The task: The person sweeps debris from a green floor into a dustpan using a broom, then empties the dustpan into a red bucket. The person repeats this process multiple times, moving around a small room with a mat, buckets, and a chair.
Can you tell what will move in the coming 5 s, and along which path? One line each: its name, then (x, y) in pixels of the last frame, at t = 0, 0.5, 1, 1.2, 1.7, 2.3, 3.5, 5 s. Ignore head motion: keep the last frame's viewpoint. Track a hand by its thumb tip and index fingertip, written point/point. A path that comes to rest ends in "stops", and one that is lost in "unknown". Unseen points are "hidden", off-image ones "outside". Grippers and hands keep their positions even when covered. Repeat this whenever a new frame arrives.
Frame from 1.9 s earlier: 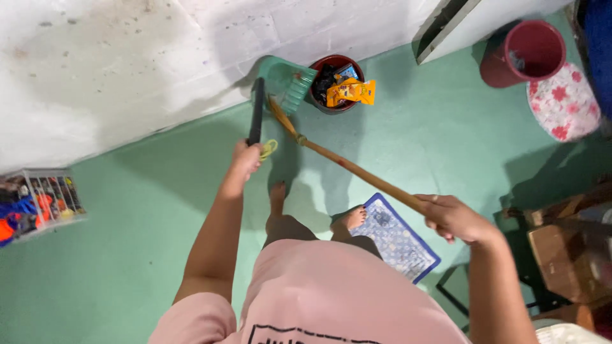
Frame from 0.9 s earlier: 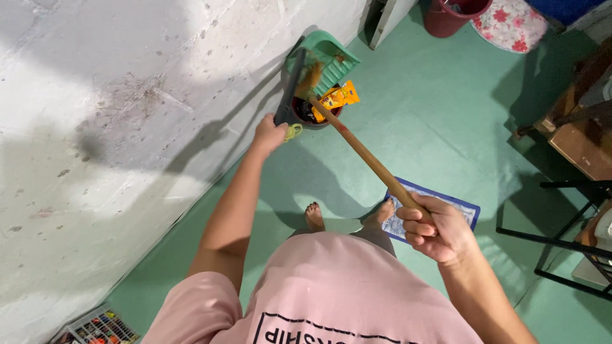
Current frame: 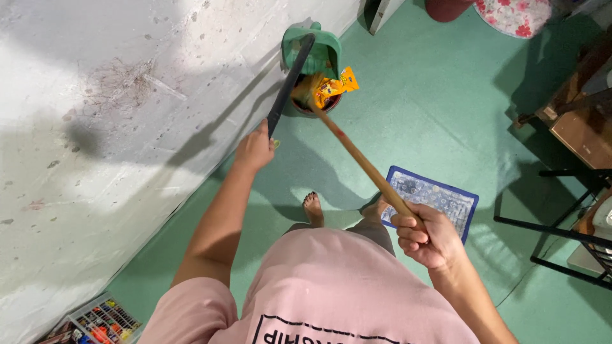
wooden-handled straw broom: (352, 149) (343, 142) (344, 150) (330, 155) (339, 183) (329, 178) (295, 194) (311, 116)
green long-handled dustpan: (308, 55) (307, 57) (306, 57) (292, 80) (248, 159) (267, 166) (239, 177) (258, 67)
left hand: (270, 140)/(262, 118) (271, 143)/(262, 122) (271, 143)/(260, 125) (251, 153)/(244, 145) (235, 189)/(237, 195) (258, 183)/(264, 180) (238, 198)/(243, 195) (270, 174)/(254, 155)
right hand: (409, 203)/(387, 200) (388, 181)/(368, 173) (401, 196)/(380, 196) (410, 206)/(396, 198) (402, 190)/(400, 185) (355, 204)/(356, 200) (340, 218)/(342, 211) (329, 189)/(329, 180)

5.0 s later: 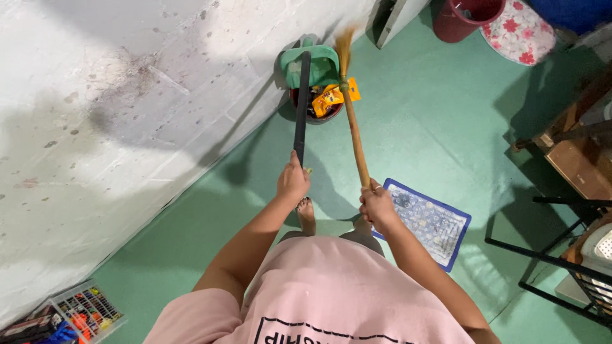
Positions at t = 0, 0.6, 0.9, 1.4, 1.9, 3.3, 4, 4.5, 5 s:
wooden-handled straw broom: (352, 119) (363, 115) (357, 105) (356, 109) (394, 99) (272, 135) (266, 127) (267, 121) (267, 121)
green long-handled dustpan: (308, 67) (310, 65) (306, 66) (309, 75) (318, 80) (258, 154) (261, 157) (256, 150) (256, 150)
left hand: (303, 170)/(290, 150) (302, 166)/(288, 148) (298, 165)/(284, 148) (296, 166)/(282, 149) (269, 167)/(266, 159) (232, 127)/(220, 118) (227, 117)/(212, 107) (217, 123)/(200, 112) (220, 196)/(211, 185)
right hand: (362, 190)/(360, 182) (367, 187)/(366, 178) (365, 187)/(367, 176) (369, 191)/(374, 178) (387, 190)/(385, 186) (259, 116)/(264, 117) (223, 76)/(233, 74) (224, 82)/(246, 72) (280, 138)/(279, 142)

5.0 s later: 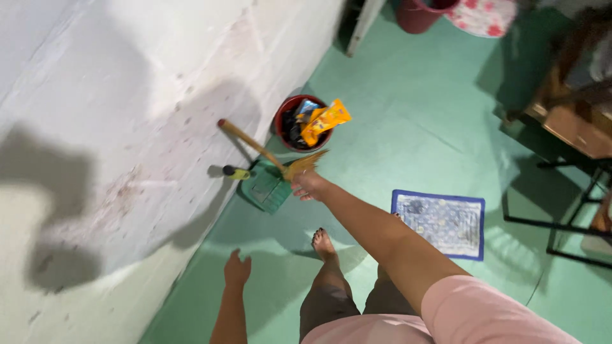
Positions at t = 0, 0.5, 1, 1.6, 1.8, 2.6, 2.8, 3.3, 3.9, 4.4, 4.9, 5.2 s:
left hand: (250, 253)/(238, 245) (311, 193)/(316, 197) (385, 238)/(396, 212) (459, 271)/(456, 265) (503, 299)/(500, 287) (538, 224)/(530, 217) (524, 214)/(518, 207) (509, 195)/(505, 193) (465, 187)/(465, 177) (454, 187)/(454, 178) (473, 182)/(469, 180) (424, 188)/(422, 186)
right hand: (291, 178)/(291, 181) (337, 192)/(330, 198) (422, 237)/(401, 235) outside outside (569, 272)/(560, 267) (557, 261)/(548, 259) (523, 243)/(518, 248) (479, 218)/(482, 221) (469, 225)/(470, 228) (488, 208)/(484, 206) (479, 192)/(471, 187)

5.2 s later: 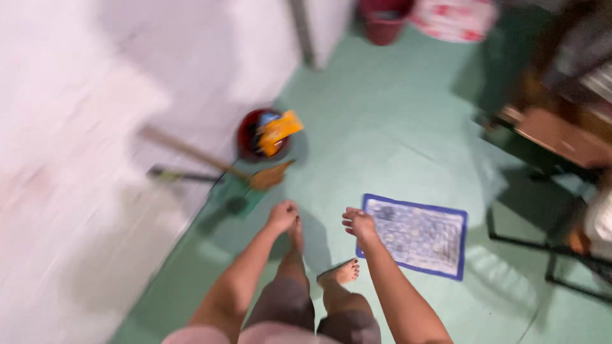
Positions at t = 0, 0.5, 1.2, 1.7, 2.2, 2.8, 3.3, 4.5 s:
wooden-handled straw broom: (218, 163) (213, 163) (235, 179) (271, 208) (400, 235) (534, 227) (571, 181) (596, 206)
green long-handled dustpan: (234, 193) (234, 193) (234, 193) (240, 207) (326, 206) (446, 167) (470, 154) (478, 152)
left hand: (296, 210)/(296, 208) (175, 145)/(172, 143) (213, 189)/(211, 190) (216, 202)/(211, 199) (315, 192)/(307, 182) (466, 157)/(453, 150) (496, 117)/(483, 114) (517, 138)/(504, 135)
right hand: (348, 213)/(345, 209) (264, 200)/(259, 201) (230, 183)/(226, 187) (269, 224)/(267, 227) (364, 283)/(371, 276) (515, 258)/(513, 254) (550, 219)/(564, 212) (579, 247)/(586, 249)

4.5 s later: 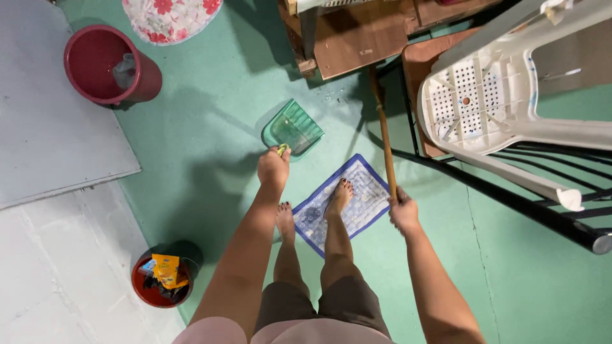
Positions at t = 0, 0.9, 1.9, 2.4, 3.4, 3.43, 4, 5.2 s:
wooden-handled straw broom: (384, 134) (359, 161) (328, 177) (354, 161) (356, 96) (357, 93) (347, 120) (377, 149)
green long-handled dustpan: (292, 130) (295, 127) (271, 140) (234, 160) (282, 112) (282, 111) (287, 112) (315, 107)
left hand: (289, 150)/(280, 151) (300, 142)/(290, 141) (246, 155)/(240, 153) (201, 177)/(198, 176) (264, 129)/(257, 136) (266, 129)/(260, 135) (280, 130)/(273, 133) (319, 116)/(310, 116)
right hand: (390, 197)/(397, 186) (385, 210)/(383, 198) (367, 236)/(368, 222) (372, 219)/(375, 210) (351, 148)/(357, 135) (350, 143)/(357, 130) (370, 174)/(369, 165) (368, 209)/(376, 197)

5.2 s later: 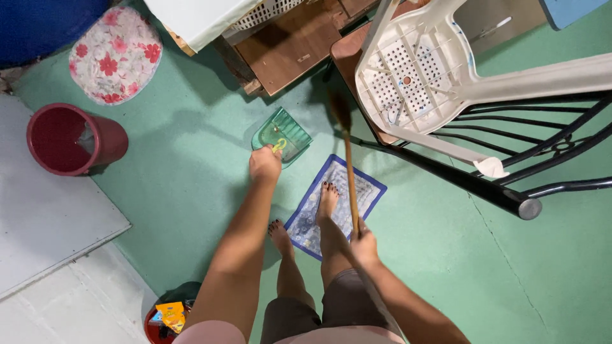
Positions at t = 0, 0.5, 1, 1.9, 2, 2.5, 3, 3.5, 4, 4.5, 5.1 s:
wooden-handled straw broom: (349, 167) (346, 118) (332, 171) (275, 212) (260, 203) (216, 146) (281, 187) (316, 127) (322, 96) (310, 115) (328, 139)
green long-handled dustpan: (281, 138) (275, 135) (277, 151) (200, 221) (190, 223) (144, 219) (177, 186) (219, 149) (239, 122) (253, 126) (236, 156)
left hand: (280, 150)/(273, 153) (278, 156)/(271, 158) (274, 171)/(268, 174) (194, 239)/(194, 239) (179, 242)/(177, 246) (153, 239)/(154, 244) (177, 214)/(175, 218) (223, 151)/(221, 158) (255, 121)/(250, 131) (246, 134)/(244, 142) (223, 187)/(222, 197)
right hand: (354, 230)/(360, 215) (347, 149)/(353, 138) (368, 229)/(366, 211) (329, 255)/(329, 242) (314, 254)/(314, 238) (242, 180)/(245, 169) (327, 251)/(331, 238) (311, 172)/(319, 162) (309, 106)/(312, 104) (319, 136)/(318, 120) (365, 196)/(365, 178)

